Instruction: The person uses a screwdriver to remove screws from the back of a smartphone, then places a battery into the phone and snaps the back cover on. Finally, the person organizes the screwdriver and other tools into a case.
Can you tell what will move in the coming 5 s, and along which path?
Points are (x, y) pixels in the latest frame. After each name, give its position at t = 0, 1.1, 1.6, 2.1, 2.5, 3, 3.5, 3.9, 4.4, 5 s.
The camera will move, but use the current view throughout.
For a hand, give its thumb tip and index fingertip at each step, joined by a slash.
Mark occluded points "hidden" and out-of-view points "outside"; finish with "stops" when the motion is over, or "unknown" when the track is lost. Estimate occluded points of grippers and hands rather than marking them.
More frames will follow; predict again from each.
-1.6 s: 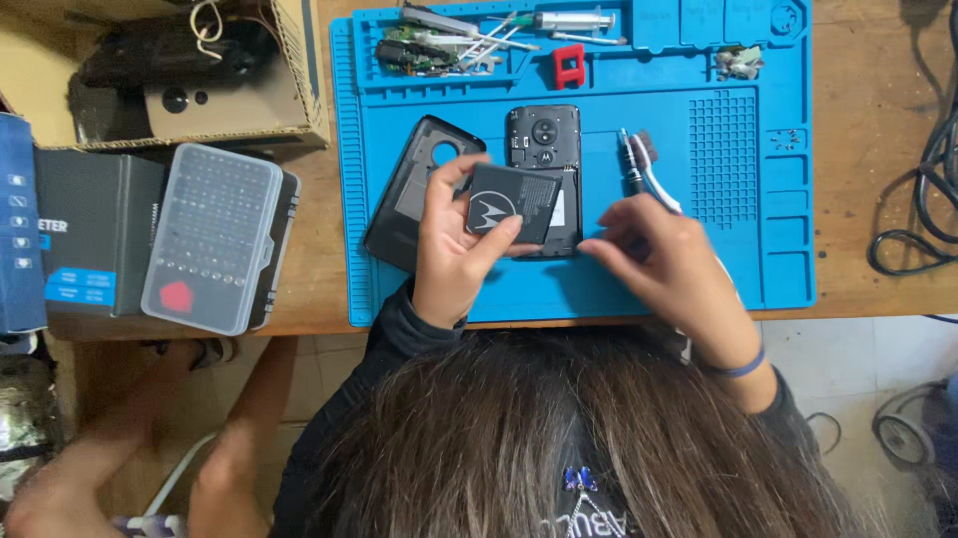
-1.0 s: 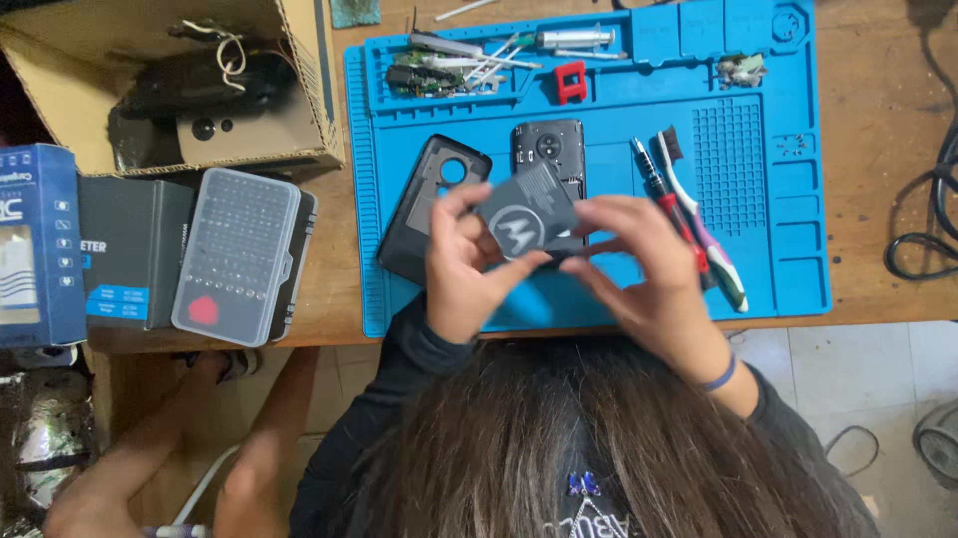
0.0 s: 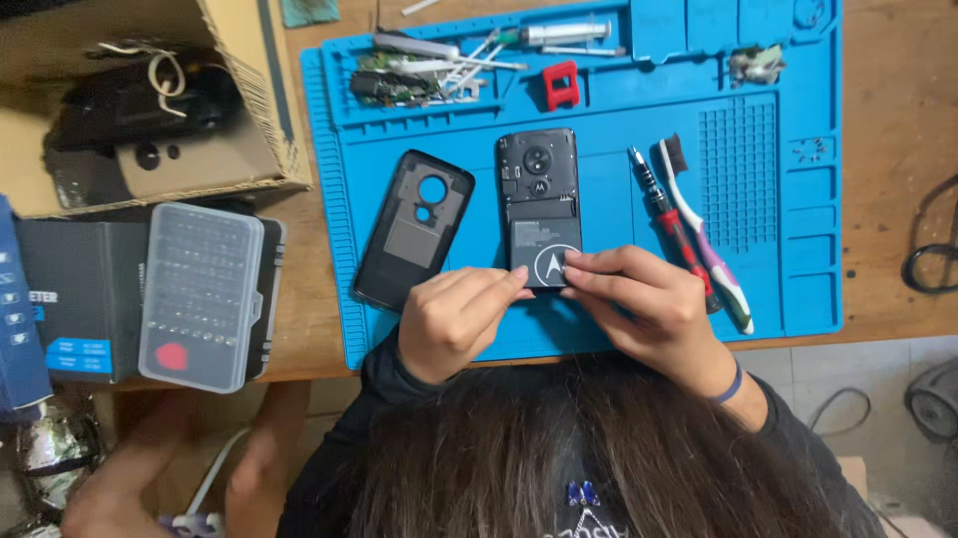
black Motorola battery: (546, 253) (547, 230) (547, 232) (548, 228) (546, 221) (546, 221) (546, 221) (546, 221) hidden hidden
black phone back cover: (413, 230) (413, 230) (413, 230) (413, 230) (425, 222) (407, 230) (384, 198) (406, 190) (544, 175) (538, 195)
left hand: (523, 279)/(534, 272) (519, 257)/(534, 259) (518, 258)/(531, 260) (516, 275)/(519, 256) (454, 276)/(394, 217) (399, 301)/(370, 221) (360, 223)/(372, 179) (454, 268)/(387, 189) (543, 251)/(499, 178) (549, 285)/(519, 199)
right hand: (570, 282)/(563, 278) (568, 253)/(561, 251) (561, 266)/(560, 251) (583, 288)/(572, 260) (698, 282)/(698, 269) (618, 321)/(620, 306) (588, 283)/(574, 271) (579, 281)/(587, 276) (568, 274)/(589, 207) (563, 282)/(572, 236)

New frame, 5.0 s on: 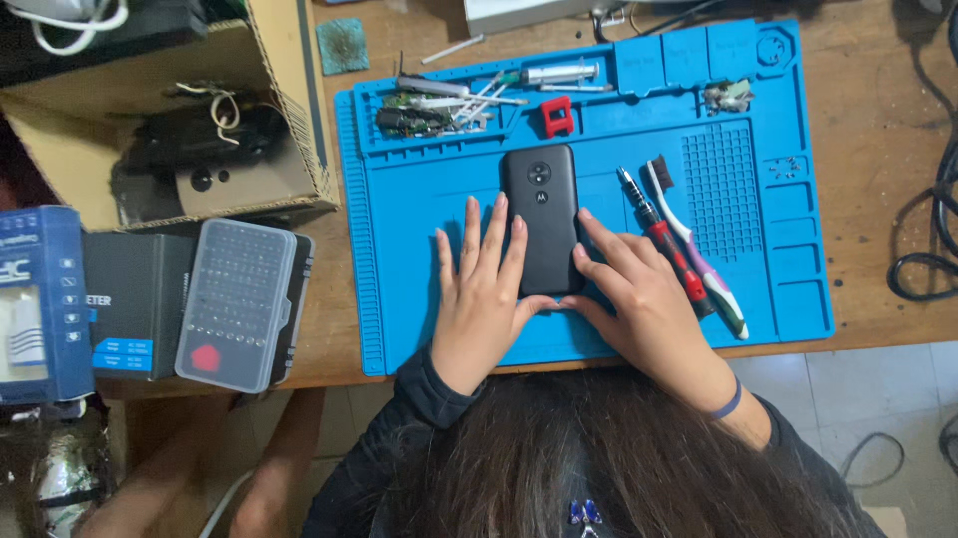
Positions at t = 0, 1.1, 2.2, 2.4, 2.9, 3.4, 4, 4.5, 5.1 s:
red and black screwdriver: (666, 244) (649, 223) (498, 328) (521, 332) (571, 344) (584, 308) (588, 295) (607, 270) (595, 314)
black tool case with clear lids: (242, 305) (242, 305) (265, 271) (287, 288) (453, 245) (475, 270) (489, 260) (472, 267) (483, 262)
small metal screwdriver bit: (621, 172) (616, 175) hidden hidden (512, 263) (528, 234) (565, 216) hidden hidden
left hand: (554, 302)/(524, 223) (548, 326)/(525, 246) (312, 322)/(169, 307) (321, 341)/(201, 325) (480, 313)/(394, 257) (493, 384)/(416, 266) (509, 369)/(422, 271) (410, 368)/(299, 300) (418, 381)/(363, 304)
right hand: (566, 297)/(573, 254) (629, 244)/(641, 204) (486, 350)/(480, 306) (507, 343)/(502, 315) (498, 290)/(489, 298) (499, 284)/(531, 292) (510, 267)/(551, 278) (622, 201)/(604, 213) (620, 265)/(624, 251)

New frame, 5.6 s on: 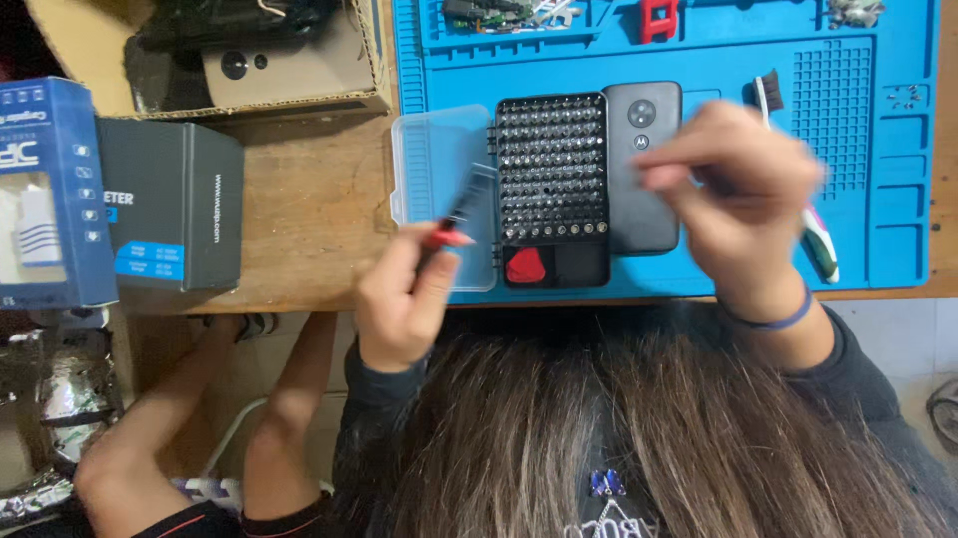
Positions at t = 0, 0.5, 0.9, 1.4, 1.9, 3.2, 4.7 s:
red and black screwdriver: (445, 236) (411, 198) (431, 207) (448, 211) (448, 207) (331, 220) (487, 220)
left hand: (452, 255)/(461, 240) (418, 210)/(428, 193) (434, 215)/(434, 197) (447, 217)/(453, 201) (452, 211)/(452, 194) (359, 249)/(388, 233) (500, 235)/(507, 250)
right hand: (633, 174)/(628, 176) (541, 187)/(521, 172) (538, 194)/(557, 183) (543, 192)/(553, 175) (557, 192)/(560, 175) (673, 287)/(668, 249) (614, 281)/(607, 192)

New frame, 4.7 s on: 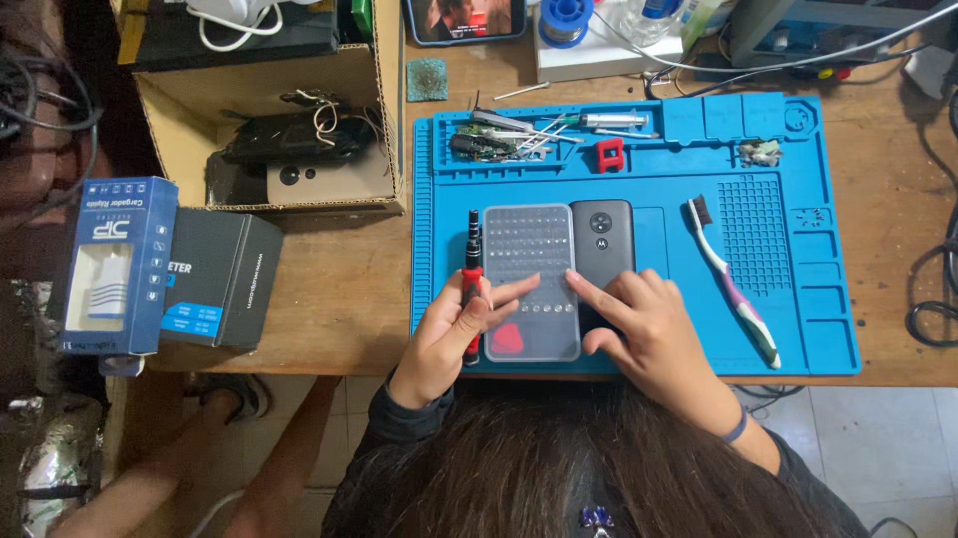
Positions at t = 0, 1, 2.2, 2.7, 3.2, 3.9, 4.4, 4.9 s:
red and black screwdriver: (472, 284) (362, 290) (453, 278) (435, 268) (287, 310) (495, 259) (510, 263) (503, 256)
black tool case with clear lids: (531, 282) (450, 273) (530, 275) stops
left hand: (480, 294)/(487, 309) (364, 305)/(387, 307) (522, 360)/(470, 297) (510, 324)/(463, 279) (311, 302)/(335, 313) (518, 274)/(476, 292) (535, 284)/(485, 299) (547, 300)/(481, 235)
right hand: (579, 344)/(572, 272) (488, 407)/(474, 277) (573, 275)/(583, 268) (561, 275)/(587, 287) (510, 424)/(521, 416) (560, 307)/(558, 319) (556, 307)/(554, 321) (543, 298)/(569, 316)

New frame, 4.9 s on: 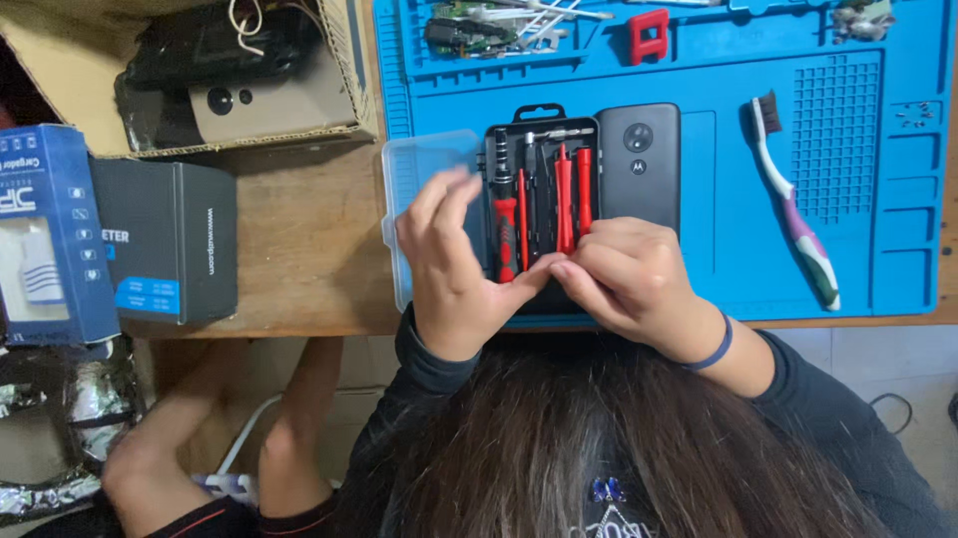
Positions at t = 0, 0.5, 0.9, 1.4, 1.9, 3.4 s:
red square magnetizer: (648, 36) (648, 36) (648, 36) (648, 36) (648, 36) (589, 256)
left hand: (563, 264)/(475, 183) (510, 350)/(506, 172) (482, 302)/(511, 183) (447, 291)/(405, 176) (432, 354)/(376, 193) (497, 325)/(460, 224)
right hand: (557, 264)/(590, 282) (522, 348)/(494, 287) (517, 313)/(490, 286) (606, 323)/(593, 259) (668, 290)/(663, 258) (604, 276)/(609, 255)

